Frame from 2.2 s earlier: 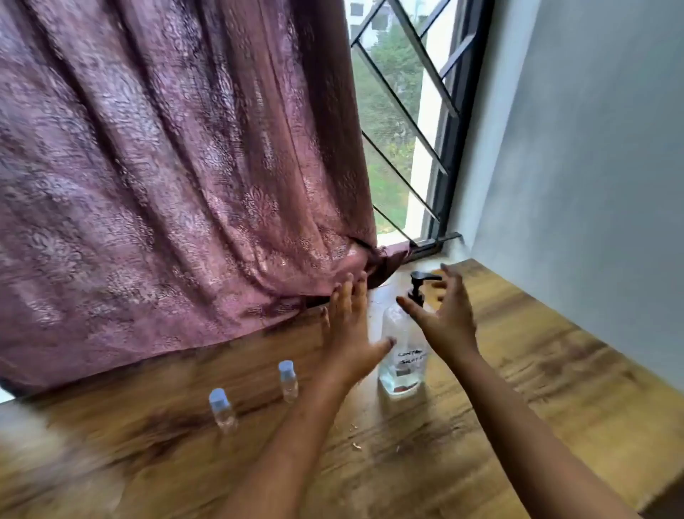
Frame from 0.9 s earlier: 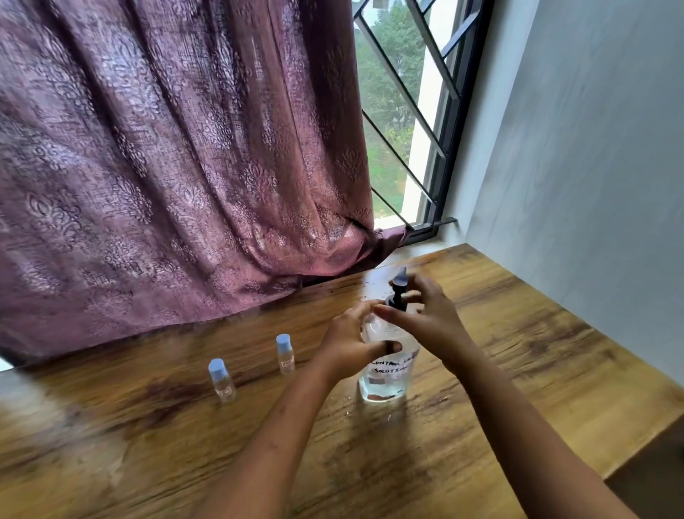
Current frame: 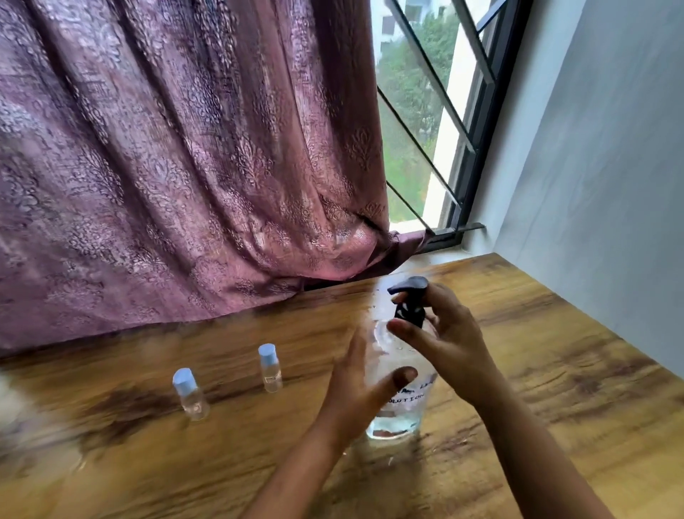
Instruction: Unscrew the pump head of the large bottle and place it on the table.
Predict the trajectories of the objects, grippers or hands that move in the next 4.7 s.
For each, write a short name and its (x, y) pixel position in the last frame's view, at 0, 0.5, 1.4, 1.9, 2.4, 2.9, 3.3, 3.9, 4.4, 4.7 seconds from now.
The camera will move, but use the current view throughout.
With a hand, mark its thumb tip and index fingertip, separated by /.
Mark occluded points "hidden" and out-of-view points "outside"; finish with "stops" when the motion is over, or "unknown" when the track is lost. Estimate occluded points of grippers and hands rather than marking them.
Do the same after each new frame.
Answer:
large clear labeled bottle: (400, 383) (411, 416) (385, 421) (383, 421) (385, 423) (385, 414) (389, 423) stops
black pump head with tube: (411, 301) (421, 319) (401, 341) (400, 349) (397, 337) (409, 319) (526, 265) (588, 371) (434, 422) (434, 434)
left hand: (420, 368)/(391, 314) (425, 407)/(394, 345) (406, 444)/(374, 379) (406, 452)/(368, 376) (404, 453)/(370, 379) (407, 446)/(367, 375) (407, 458)/(336, 364) (355, 458)/(302, 383) (346, 420)/(307, 373) (346, 428)/(309, 382)
right hand: (389, 321)/(389, 294) (421, 334)/(405, 306) (374, 358)/(378, 324) (376, 360)/(393, 331) (378, 348)/(383, 324) (389, 326)/(384, 308) (487, 266)/(489, 238) (528, 362)/(549, 336) (443, 415)/(418, 419) (466, 423)/(428, 410)

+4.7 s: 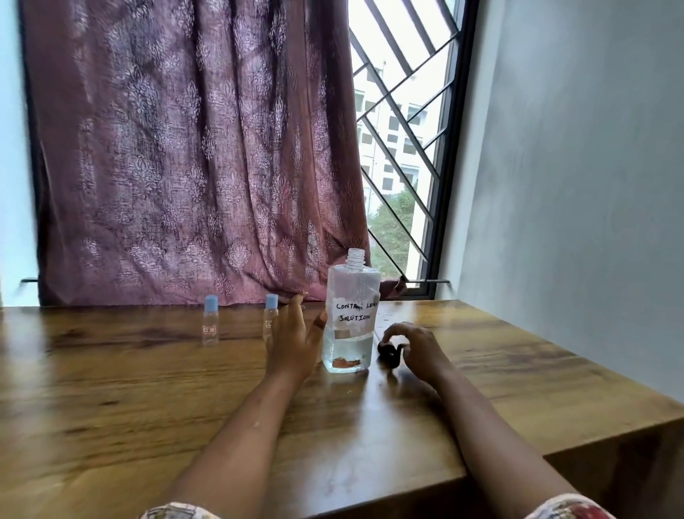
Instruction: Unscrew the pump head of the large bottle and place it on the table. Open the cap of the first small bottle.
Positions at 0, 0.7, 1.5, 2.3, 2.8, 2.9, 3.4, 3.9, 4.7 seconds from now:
black pump head with tube: (389, 355) (404, 353) stops
small clear bottle: (268, 325) (268, 325) (276, 350) (281, 354) stops
small blue cap: (271, 302) (271, 302) (269, 319) (280, 329) (280, 327) (278, 330) (282, 322) stops
left hand: (324, 312)/(301, 294) (250, 325)/(236, 290) (277, 341)/(273, 328) (281, 349)/(285, 338) stops
right hand: (415, 354)/(386, 342) (280, 297)/(273, 280) (264, 321)/(262, 315) (268, 315)/(264, 296) (276, 309)/(262, 309) (266, 309)/(270, 308) (267, 318)/(277, 310) (268, 323)/(275, 316) (263, 331)/(271, 320)

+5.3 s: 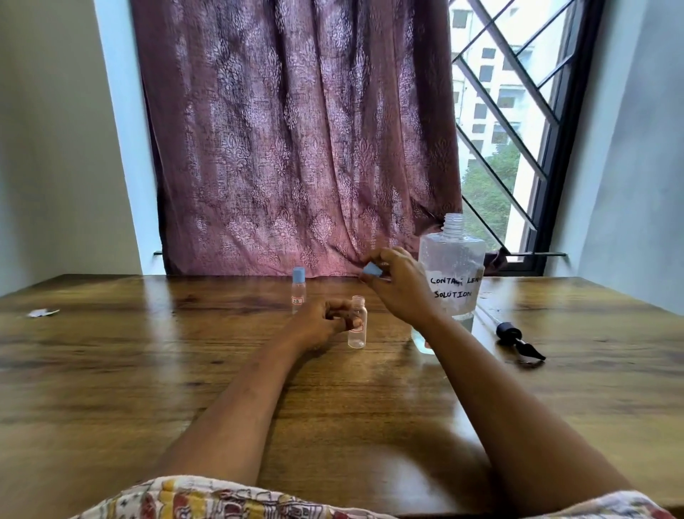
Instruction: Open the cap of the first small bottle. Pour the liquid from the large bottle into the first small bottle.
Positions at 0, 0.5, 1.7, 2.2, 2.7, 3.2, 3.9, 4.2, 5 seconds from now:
large clear labeled bottle: (448, 291) (448, 291) (441, 290) (434, 301) (431, 306) (431, 300) (432, 297) (432, 296) (434, 291)
small blue cap: (372, 271) (365, 320) stops
left hand: (361, 324)/(363, 310) (346, 325)/(347, 307) (373, 327)/(372, 309) (365, 324)/(368, 303) (354, 320)/(355, 301) (359, 321)/(359, 305) stops
right hand: (361, 274)/(362, 259) (363, 321)/(370, 315) (413, 270)/(457, 230) (396, 317)/(396, 267) (400, 331)/(389, 277) (409, 333)/(379, 277) (411, 327)/(378, 278) stops

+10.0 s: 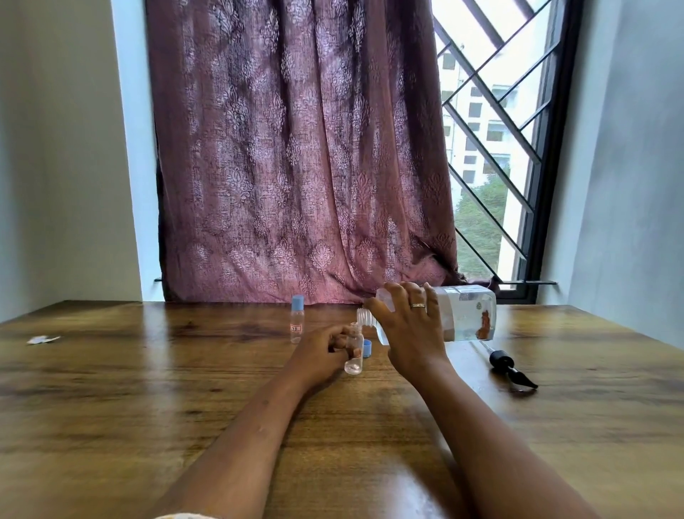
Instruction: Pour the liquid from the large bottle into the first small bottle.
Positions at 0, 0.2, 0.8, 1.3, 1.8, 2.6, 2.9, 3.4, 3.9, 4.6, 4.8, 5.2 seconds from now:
right hand: (408, 349)/(374, 306) (408, 351)/(376, 307) (408, 351)/(376, 307) (402, 342)/(376, 306) (406, 347)/(374, 306) (398, 343)/(377, 306) (405, 352)/(376, 306) (394, 339)/(376, 304) (393, 339)/(378, 307) (404, 344)/(376, 306) (402, 340)/(377, 307) (401, 339)/(378, 306)

